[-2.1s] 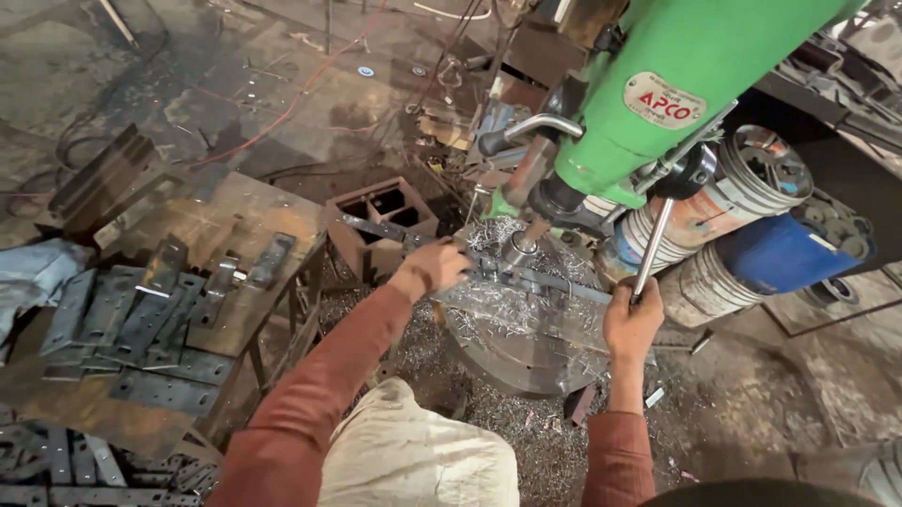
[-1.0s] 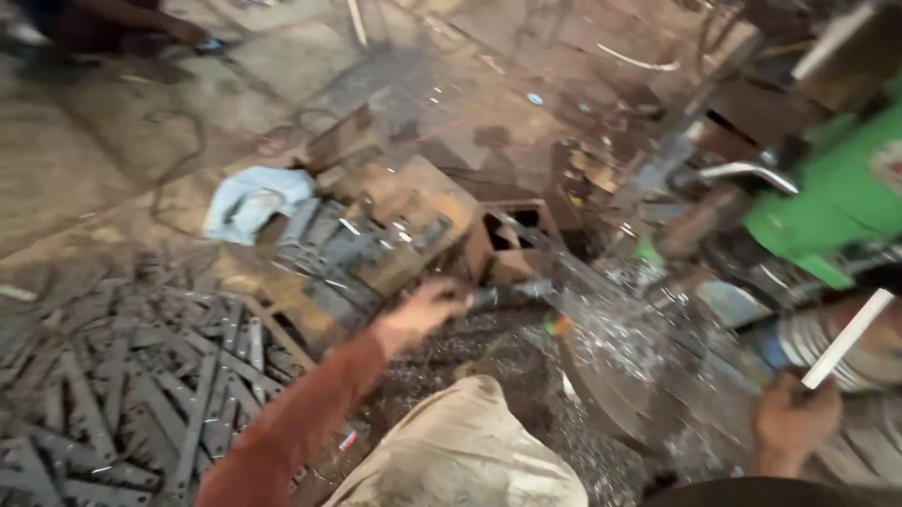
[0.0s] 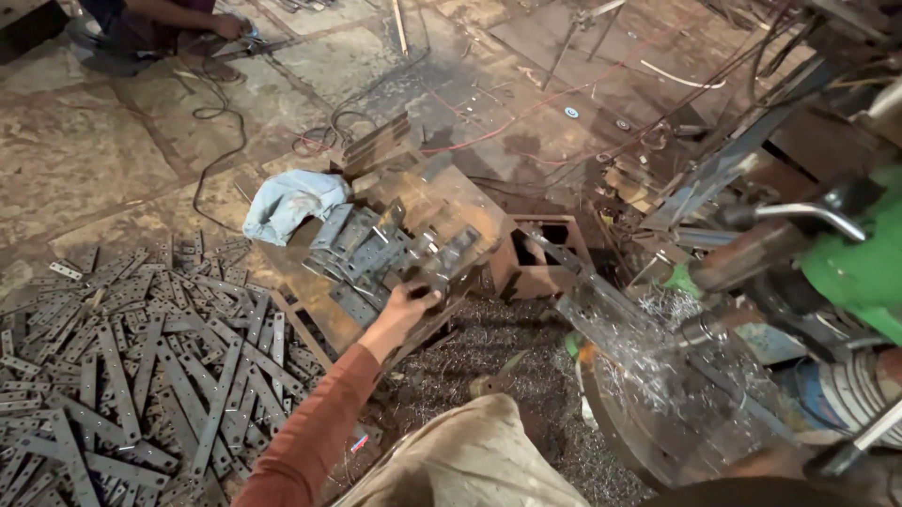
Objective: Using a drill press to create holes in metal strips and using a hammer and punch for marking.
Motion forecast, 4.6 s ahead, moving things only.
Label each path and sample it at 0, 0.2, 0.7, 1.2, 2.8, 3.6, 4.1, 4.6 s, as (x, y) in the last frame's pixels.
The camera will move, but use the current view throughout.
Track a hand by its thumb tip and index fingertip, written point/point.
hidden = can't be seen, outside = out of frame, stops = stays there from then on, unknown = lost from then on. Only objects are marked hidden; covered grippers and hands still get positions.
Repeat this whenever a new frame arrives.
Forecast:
short drilled metal strip: (450, 261) (454, 287) (369, 342) (423, 314) outside hidden hidden hidden
short drilled metal strip: (416, 253) (416, 253) (419, 256) (449, 305) outside hidden hidden hidden
left hand: (437, 294)/(427, 286) (430, 323)/(430, 316) (337, 387)/(338, 369) (395, 343)/(394, 329) (496, 505)/(505, 490) (489, 338)/(490, 333) (888, 25)/(858, 23) (447, 330)/(451, 305)
right hand: (735, 460)/(743, 457) (525, 388)/(544, 384) (397, 272)/(418, 276) (438, 335)/(446, 331) outside outside unknown

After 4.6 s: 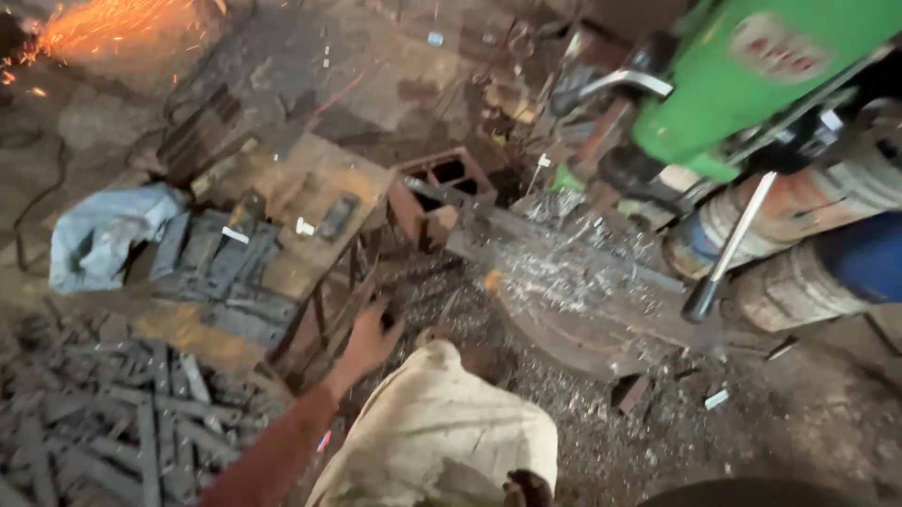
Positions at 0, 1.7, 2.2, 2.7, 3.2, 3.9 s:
long perforated metal strip: (153, 466) (153, 466) (153, 466) (153, 466) (153, 466) (187, 442)
left hand: (398, 324)/(393, 298) outside outside outside (254, 505)/outside (242, 495)/(242, 494)
right hand: (518, 484)/(526, 472) (541, 502)/(560, 483) unknown

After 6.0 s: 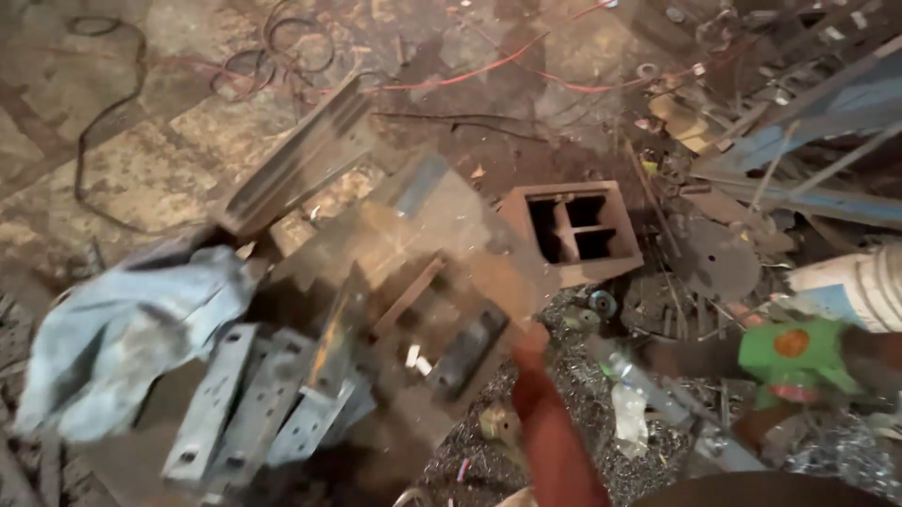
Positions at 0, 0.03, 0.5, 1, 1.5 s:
right hand: (501, 346)/(500, 345) (501, 343)/(499, 342) (503, 336)/(500, 336) (514, 366)/(508, 355) (484, 342)/(486, 328)

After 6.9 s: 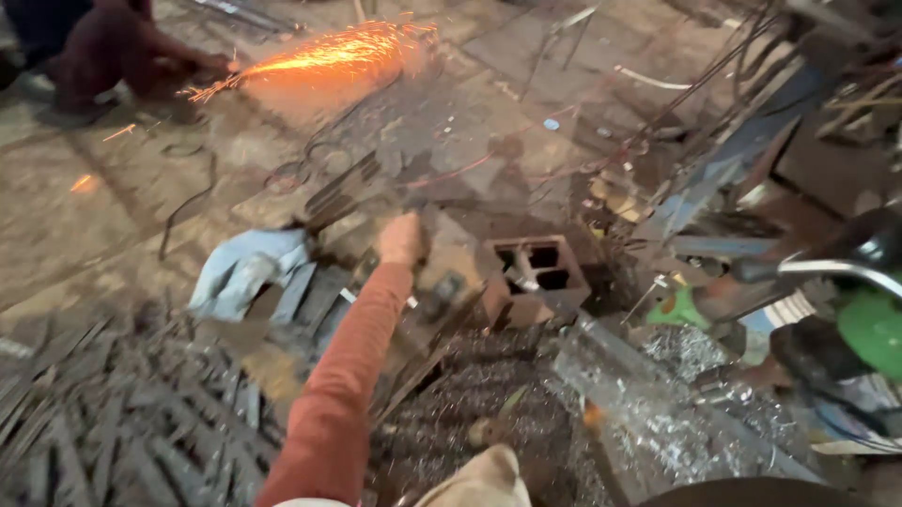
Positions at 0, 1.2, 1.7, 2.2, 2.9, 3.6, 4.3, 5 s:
rusty steel rod: hidden hidden hidden outside (846, 493) outside stops
small flat steel wedge: (420, 225) (639, 419) outside outside outside outside stops
left hand: (418, 233)/(415, 234) (611, 352)/(616, 366) (712, 488)/(746, 498) outside/(775, 505) (699, 500)/(713, 474) (898, 385)/(879, 326) (896, 375)/(901, 353) (870, 391)/(863, 354)

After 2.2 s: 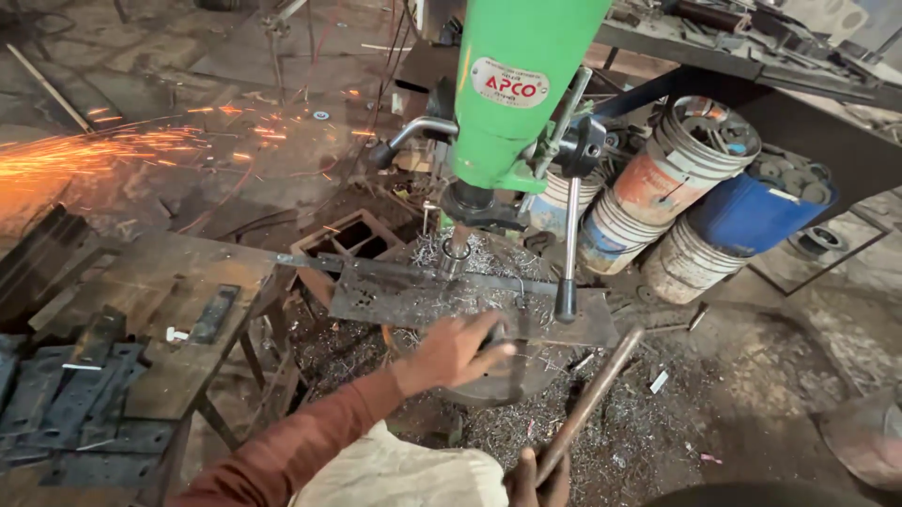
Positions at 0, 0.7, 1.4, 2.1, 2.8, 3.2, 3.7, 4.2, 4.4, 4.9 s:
drill press feed lever: (571, 244) (571, 244) (571, 244) (551, 220) (552, 215) (547, 213) (548, 217) (547, 224) stops
rusty steel rod: (588, 404) (516, 292) (503, 322) stops
small flat steel wedge: (495, 338) (473, 348) (454, 347) stops
left hand: (502, 343)/(510, 329) (482, 360)/(485, 335) (518, 205)/(499, 173) (499, 199)/(500, 184) (516, 219)/(508, 197) (521, 223)/(510, 203) (519, 233)/(507, 206) (518, 231)/(515, 212) (520, 226)/(506, 200) (533, 241)/(513, 213)
right hand: (526, 446)/(536, 445) (516, 341)/(531, 315) (536, 264)/(578, 243) (541, 243)/(546, 247) (514, 241)/(554, 230) (514, 242)/(550, 231) (515, 246)/(546, 237) (510, 254)/(550, 238) (510, 254)/(546, 236) (517, 254)/(542, 246)

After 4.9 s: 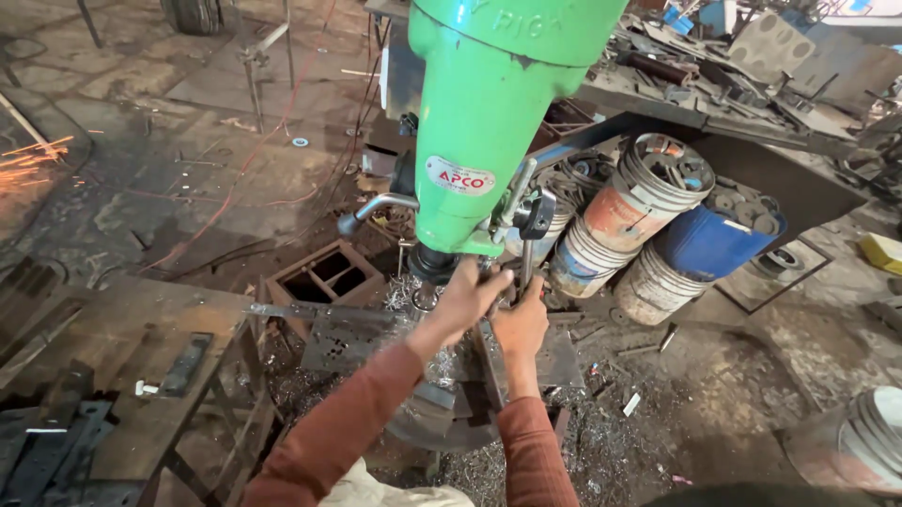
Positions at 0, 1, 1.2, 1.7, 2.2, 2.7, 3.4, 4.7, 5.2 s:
drill press feed lever: (526, 268) (523, 273) (523, 273) (523, 272) (527, 275) (532, 275) (535, 292) (541, 279) (542, 275)
left hand: (514, 281)/(495, 250) (511, 296)/(486, 260) (514, 293)/(486, 250) (512, 297)/(482, 260) (518, 295)/(484, 253) (525, 300)/(498, 256) (527, 318)/(492, 273) (526, 292)/(501, 256) (539, 307)/(496, 258)
right hand: (499, 289)/(524, 281) (498, 294)/(522, 284) (497, 298)/(523, 289) (500, 296)/(522, 291) (508, 296)/(525, 291) (503, 299)/(525, 294) (508, 315)/(535, 322) (514, 304)/(542, 290) (520, 304)/(545, 286)

